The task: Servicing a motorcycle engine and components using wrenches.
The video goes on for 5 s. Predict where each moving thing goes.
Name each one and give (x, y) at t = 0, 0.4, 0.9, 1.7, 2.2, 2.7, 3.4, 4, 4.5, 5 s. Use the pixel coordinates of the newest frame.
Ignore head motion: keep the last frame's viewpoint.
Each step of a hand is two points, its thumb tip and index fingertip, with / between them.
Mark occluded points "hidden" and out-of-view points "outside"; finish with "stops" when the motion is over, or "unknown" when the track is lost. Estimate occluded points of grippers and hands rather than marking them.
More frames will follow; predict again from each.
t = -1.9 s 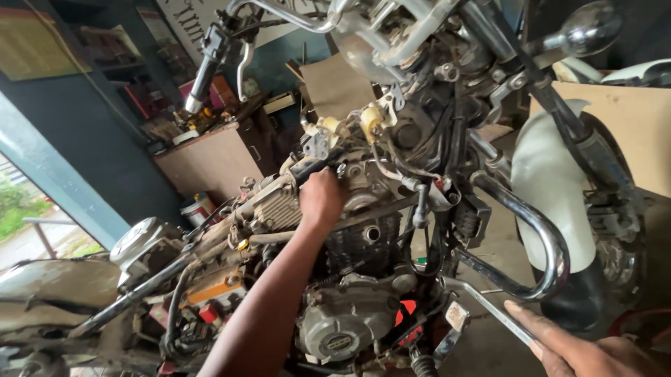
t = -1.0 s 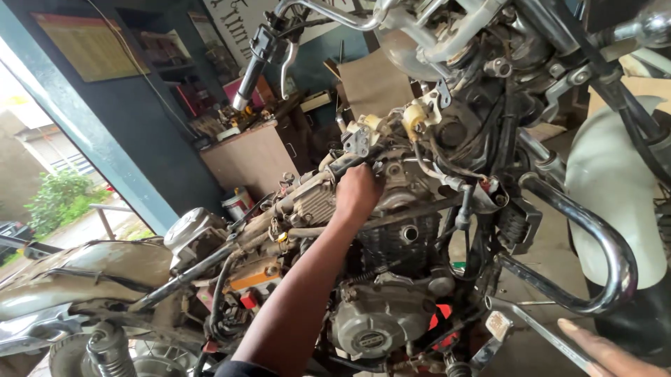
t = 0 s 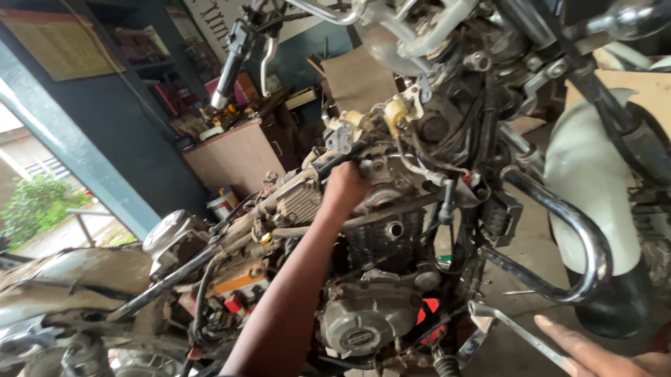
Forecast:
offset ring spanner: (535, 341) (540, 344) (539, 347) (544, 354) (544, 361) (544, 365) (543, 371) (547, 374) outside outside
right hand: (570, 366)/(546, 325) (574, 365)/(551, 325) (573, 367)/(556, 331) (580, 372)/(558, 334) (576, 376)/(556, 337) outside/(552, 344) outside/(551, 342) outside/(555, 346) stops

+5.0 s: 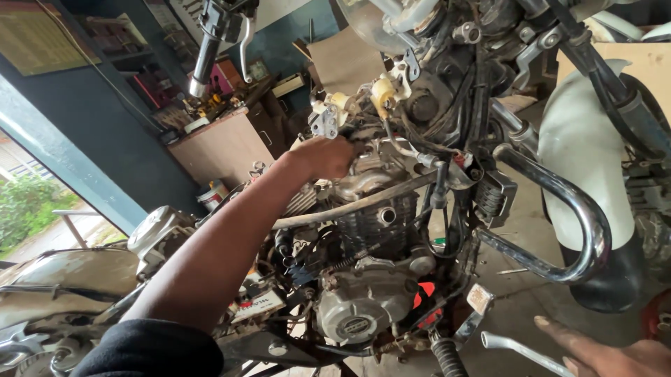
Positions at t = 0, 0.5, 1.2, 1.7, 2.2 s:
left hand: (341, 166)/(351, 156) (340, 167)/(345, 159) (345, 167)/(338, 159) (336, 171)/(330, 168) (338, 171)/(338, 159)
right hand: (570, 362)/(548, 325) (565, 371)/(540, 332) (568, 370)/(547, 334) (571, 370)/(547, 333) (573, 373)/(549, 339)

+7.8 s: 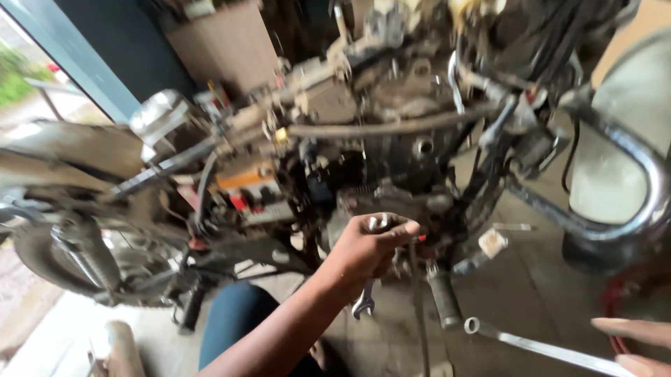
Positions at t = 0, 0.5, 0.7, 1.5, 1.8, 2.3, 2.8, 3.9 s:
offset ring spanner: (566, 355) outside outside outside outside outside stops
open-end wrench: (368, 285) (396, 335) (412, 291) (398, 339) (404, 346) (401, 343) (405, 351) (408, 346)
long engine bolt: (417, 298) (451, 344) (449, 358) (452, 362) (459, 361) (455, 369) stops
left hand: (416, 225)/(421, 234) (448, 287)/(455, 294) (448, 296)/(459, 304) (442, 300)/(456, 301) (443, 299)/(458, 301) (450, 309)/(455, 303) (456, 311)/(453, 305) (448, 306)/(477, 308)
right hand: (613, 361)/(593, 330) outside outside outside outside outside outside outside

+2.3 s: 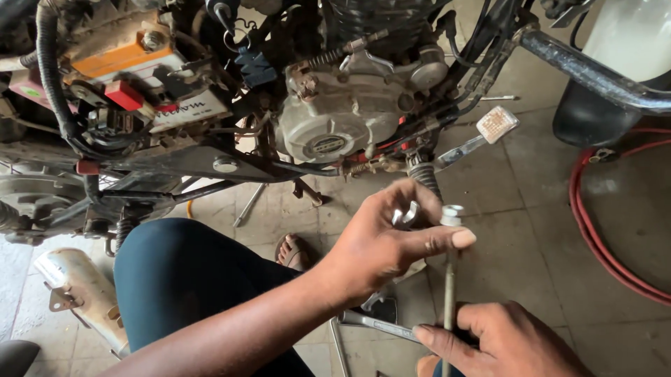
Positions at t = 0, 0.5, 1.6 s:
open-end wrench: (386, 281) (390, 287) (397, 291)
left hand: (457, 233)/(460, 221) (463, 233)/(454, 221) (459, 234)/(496, 229)
right hand: (427, 336)/(464, 364) (428, 335)/(459, 361) (423, 345)/(439, 369)

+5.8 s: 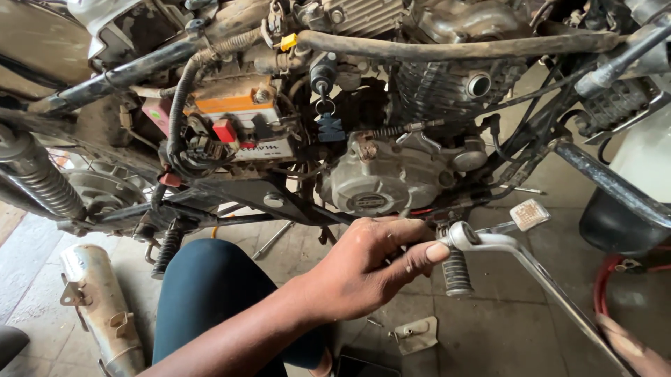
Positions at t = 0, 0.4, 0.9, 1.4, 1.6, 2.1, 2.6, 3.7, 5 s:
offset ring spanner: (558, 295) (568, 297) (597, 325) (625, 354) (560, 340) (540, 344) (510, 333) stops
open-end wrench: hidden hidden hidden hidden hidden (450, 327) (462, 329) (611, 300) (475, 334)
long engine bolt: (404, 253) (408, 253) (409, 247) (451, 266) (489, 276) (447, 313) (457, 314) (406, 251) (418, 271)
left hand: (445, 253)/(418, 266) (453, 246)/(443, 273) (452, 244)/(441, 268) (503, 269)/(475, 297) (547, 281)/(515, 310) (524, 254)/(517, 294) (528, 253)/(539, 292) (476, 232)/(462, 234) (417, 282)/(402, 286)
right hand: (643, 337)/(626, 310) (615, 365)/(610, 316) unknown

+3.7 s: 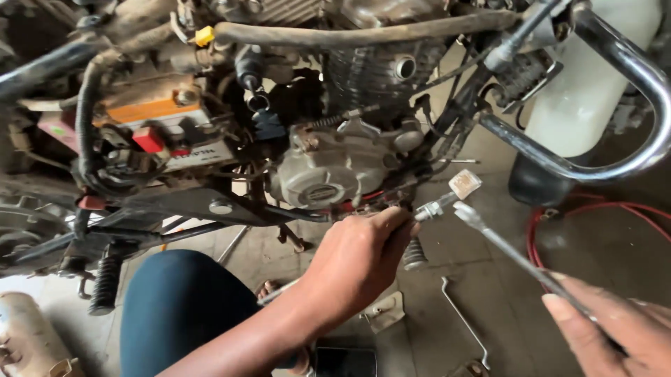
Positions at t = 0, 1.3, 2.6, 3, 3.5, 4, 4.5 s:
open-end wrench: (537, 272) (429, 320) (430, 309) (469, 303) (502, 328) (453, 351) (529, 312)
long engine bolt: (351, 254) (369, 270) (386, 284) (356, 269) (395, 294) (397, 294) (389, 280)
left hand: (414, 228)/(403, 230) (369, 280)/(355, 286) (382, 288)/(373, 301) (363, 269)/(364, 291) (389, 312)/(376, 315) (390, 305)/(383, 310) (385, 292)/(375, 303)
right hand: (559, 297)/(563, 271) (439, 345)/(448, 324) (426, 320)/(429, 317) (459, 319)/(453, 313) (448, 306)/(442, 285) (425, 312)/(422, 294) (492, 304)/(489, 306)

